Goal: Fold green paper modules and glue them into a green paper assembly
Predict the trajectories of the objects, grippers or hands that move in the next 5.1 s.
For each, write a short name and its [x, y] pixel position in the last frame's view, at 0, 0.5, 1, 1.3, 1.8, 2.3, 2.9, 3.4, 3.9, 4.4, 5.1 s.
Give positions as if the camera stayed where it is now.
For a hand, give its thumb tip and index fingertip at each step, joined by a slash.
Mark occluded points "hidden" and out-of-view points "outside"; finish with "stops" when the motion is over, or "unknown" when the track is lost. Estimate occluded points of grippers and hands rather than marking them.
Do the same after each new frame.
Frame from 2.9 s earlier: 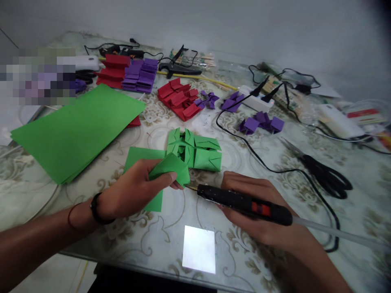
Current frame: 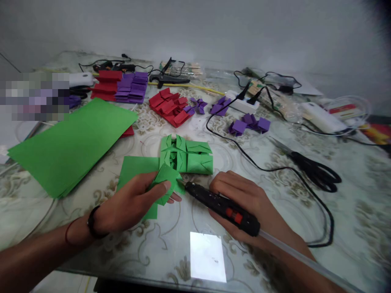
folded green paper module: [166, 181] [166, 179] [167, 179] [167, 181] [176, 190] [180, 201] [178, 202] [177, 201] [178, 204] [177, 207] [176, 208]
black hot glue gun: [222, 208] [255, 181] [259, 163] [257, 164] [263, 171] stops
left hand: [172, 182]/[177, 201] [169, 177]/[174, 192] [170, 177]/[170, 191] [171, 179]/[172, 195] [182, 187]/[181, 199] [191, 205]/[190, 207] [186, 210]/[190, 208] [186, 212]/[181, 217] [185, 206]/[181, 216] [186, 204]/[184, 217] [182, 210]/[169, 219]
right hand: [210, 205]/[218, 207] [224, 179]/[241, 190] [259, 173]/[260, 168] [259, 174]/[258, 168] [203, 196]/[204, 194] [186, 216]/[194, 209] [184, 216]/[194, 210] [178, 211]/[196, 212] [177, 209]/[198, 213] [178, 206]/[199, 216] [178, 207]/[202, 213]

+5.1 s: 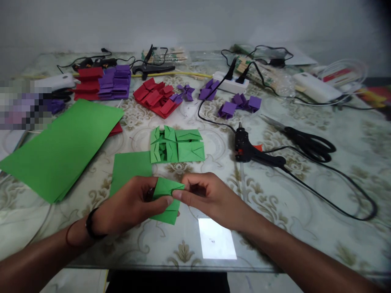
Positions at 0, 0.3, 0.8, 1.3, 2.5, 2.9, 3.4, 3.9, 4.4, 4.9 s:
folded green paper module: [167, 198] [166, 199] [165, 201] [167, 199] [172, 180] [176, 181] [171, 185] [176, 188] [174, 195] [175, 211]
left hand: [173, 199]/[162, 209] [172, 198]/[163, 208] [171, 197]/[163, 211] [174, 195]/[161, 209] [172, 191]/[168, 196] [170, 193]/[169, 164] [172, 198]/[171, 175] [174, 197]/[175, 187] [178, 205]/[176, 205] [180, 216]/[184, 209]
right hand: [165, 197]/[193, 200] [166, 197]/[190, 201] [167, 201]/[185, 204] [173, 194]/[187, 205] [185, 171]/[194, 190] [190, 177]/[196, 190] [182, 175]/[189, 194] [183, 186]/[192, 200] [178, 194]/[186, 207] [173, 207]/[183, 217]

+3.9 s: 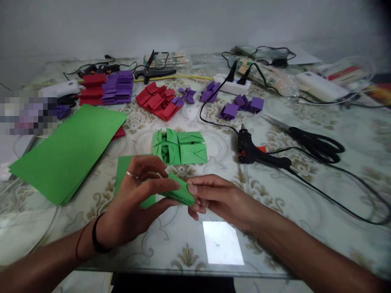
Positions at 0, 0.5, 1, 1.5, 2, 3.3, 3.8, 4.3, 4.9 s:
folded green paper module: [179, 190] [177, 198] [178, 214] [168, 202] [163, 207] [171, 210] [183, 181] [173, 195] [169, 187]
left hand: [177, 199]/[178, 189] [181, 208]/[180, 208] [183, 219]/[188, 211] [187, 220]/[178, 191] [177, 205]/[170, 211] [175, 206]/[185, 213] [156, 169]/[152, 190] [181, 211]/[182, 184] [171, 198]/[176, 177]
right hand: [186, 189]/[196, 203] [182, 196]/[189, 210] [177, 210]/[187, 220] [179, 199]/[185, 208] [181, 201]/[182, 207] [177, 204]/[186, 208] [192, 175]/[197, 184] [176, 190]/[188, 198] [188, 177]/[180, 181]

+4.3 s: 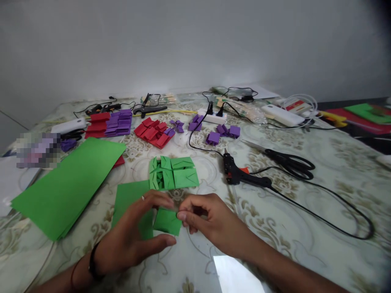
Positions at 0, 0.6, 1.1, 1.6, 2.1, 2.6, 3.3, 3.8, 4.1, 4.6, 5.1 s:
folded green paper module: [168, 221] [165, 213] [166, 213] [167, 224] [160, 221] [161, 216] [162, 214] stops
left hand: [175, 238]/[175, 209] [167, 224]/[170, 203] [167, 219]/[165, 218] [174, 225]/[164, 237] [164, 222]/[159, 218] [167, 214]/[162, 225] [169, 213]/[166, 222] [167, 213]/[164, 221] [167, 212]/[162, 219] [167, 210]/[164, 217] [168, 210]/[161, 221]
right hand: [170, 216]/[182, 223] [179, 202]/[174, 206] [171, 224]/[176, 222] [172, 225]/[181, 233] [168, 218]/[178, 226] [176, 205]/[181, 217] [174, 219]/[180, 223] [178, 208]/[177, 215] [181, 198]/[178, 208] [183, 200]/[178, 200] [186, 196]/[184, 198]

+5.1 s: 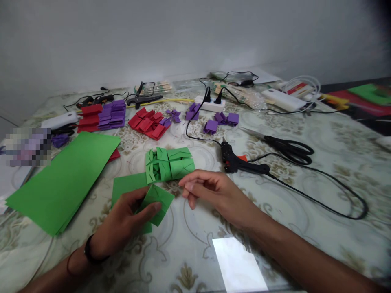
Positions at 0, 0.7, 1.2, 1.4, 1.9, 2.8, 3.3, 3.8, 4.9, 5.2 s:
folded green paper module: [157, 203] [158, 203] [158, 204] [159, 203] [160, 209] [166, 215] [164, 200] [165, 190] [168, 201] [167, 202]
left hand: [164, 200]/[158, 211] [164, 201]/[156, 214] [165, 202]/[158, 215] [164, 202]/[159, 214] [167, 210]/[157, 219] [166, 219]/[164, 224] [165, 204]/[166, 204] [160, 199]/[160, 185] [157, 207]/[171, 199] [166, 217]/[165, 212]
right hand: [183, 186]/[180, 188] [198, 200]/[204, 209] [192, 180]/[202, 204] [191, 183]/[203, 212] [172, 203]/[174, 202] [174, 222]/[185, 222] [172, 203]/[185, 208] [176, 194]/[172, 178] [181, 199]/[170, 182] [178, 200]/[168, 184]

